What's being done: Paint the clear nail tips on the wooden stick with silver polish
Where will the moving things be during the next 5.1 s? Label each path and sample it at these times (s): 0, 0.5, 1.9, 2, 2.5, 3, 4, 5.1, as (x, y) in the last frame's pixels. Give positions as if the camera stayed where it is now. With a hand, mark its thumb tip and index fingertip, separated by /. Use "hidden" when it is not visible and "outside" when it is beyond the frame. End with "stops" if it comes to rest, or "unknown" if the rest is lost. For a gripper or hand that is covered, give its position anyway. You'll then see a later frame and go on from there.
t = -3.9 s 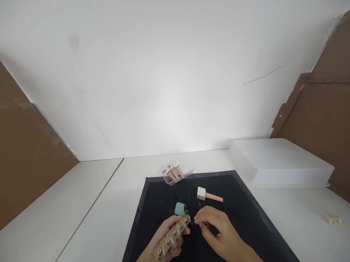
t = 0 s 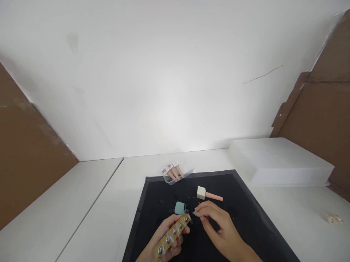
silver polish brush cap: (197, 214) (198, 221) (194, 220) (193, 219) (194, 226) (194, 220) stops
right hand: (203, 216)/(197, 219) (203, 218)/(197, 224) (201, 222)/(195, 228) (201, 223)/(194, 227) (199, 225)/(192, 233) (201, 221)/(196, 230) stops

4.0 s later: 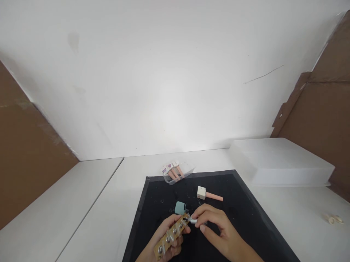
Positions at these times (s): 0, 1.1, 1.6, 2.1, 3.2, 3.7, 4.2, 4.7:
wooden stick with clear nail tips: (172, 235) (172, 235) (173, 235) (173, 235) (173, 236) (173, 235) (173, 235) (182, 231)
silver polish brush cap: (194, 221) (194, 221) (196, 228) (194, 227) (197, 226) (199, 232) (198, 227) (202, 211)
left hand: (180, 215)/(185, 222) (180, 214)/(185, 221) (181, 215)/(186, 223) (180, 218)/(185, 221) (180, 215)/(186, 223) (181, 214)/(186, 222) (180, 213)/(186, 220) (175, 208)/(179, 201)
right hand: (200, 223)/(196, 230) (200, 223)/(195, 232) (198, 222)/(195, 236) (199, 225)/(195, 237) (202, 228)/(201, 239) (200, 227)/(201, 242) (200, 221)/(201, 235) (207, 206)/(205, 215)

